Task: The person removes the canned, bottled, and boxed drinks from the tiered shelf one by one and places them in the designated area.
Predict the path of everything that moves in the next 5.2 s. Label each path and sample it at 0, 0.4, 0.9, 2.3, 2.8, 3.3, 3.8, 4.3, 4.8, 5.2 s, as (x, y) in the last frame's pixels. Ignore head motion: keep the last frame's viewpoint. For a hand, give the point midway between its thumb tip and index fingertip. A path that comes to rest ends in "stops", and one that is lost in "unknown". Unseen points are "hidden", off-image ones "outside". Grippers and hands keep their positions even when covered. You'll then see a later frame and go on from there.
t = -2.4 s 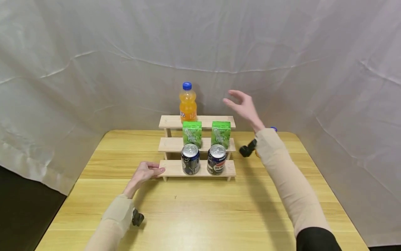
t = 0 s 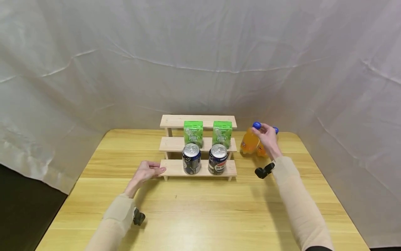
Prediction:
green drink carton: (222, 134) (222, 134) (222, 134) (226, 133) (253, 139) (272, 152) (273, 159) stops
right hand: (255, 126) (253, 130) (253, 123) (231, 125) (260, 132) (278, 146) (278, 152) (279, 149) (258, 126) (228, 122)

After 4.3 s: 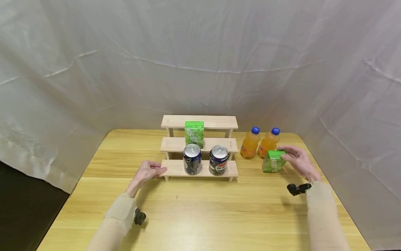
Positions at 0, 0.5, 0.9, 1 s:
right hand: (280, 150) (260, 127) (229, 122) (225, 123)

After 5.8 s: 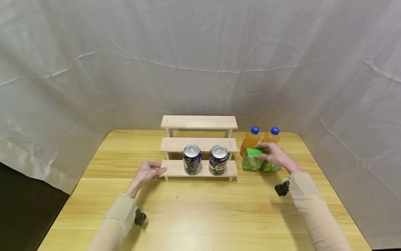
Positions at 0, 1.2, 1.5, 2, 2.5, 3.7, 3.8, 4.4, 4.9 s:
dark Pepsi can: (218, 160) (218, 160) (218, 160) (221, 160) (243, 165) (281, 174) stops
right hand: (257, 152) (219, 156) (219, 156) (222, 156) (246, 161) (286, 169) (286, 169) (285, 166) (258, 150)

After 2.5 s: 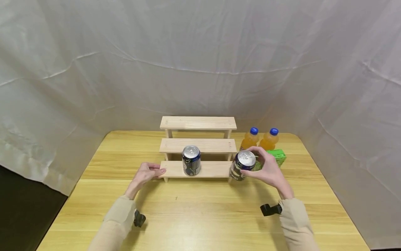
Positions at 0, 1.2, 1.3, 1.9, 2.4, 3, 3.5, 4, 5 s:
dark Pepsi can: (242, 165) (280, 175) stops
dark Pepsi can: (191, 160) (191, 160) (191, 160) (191, 160) (191, 160) (191, 160) (191, 160) (205, 161) (254, 171)
right hand: (245, 161) (286, 170) (285, 169) (284, 166) (257, 150) (207, 152) (189, 154) (204, 155) (256, 165)

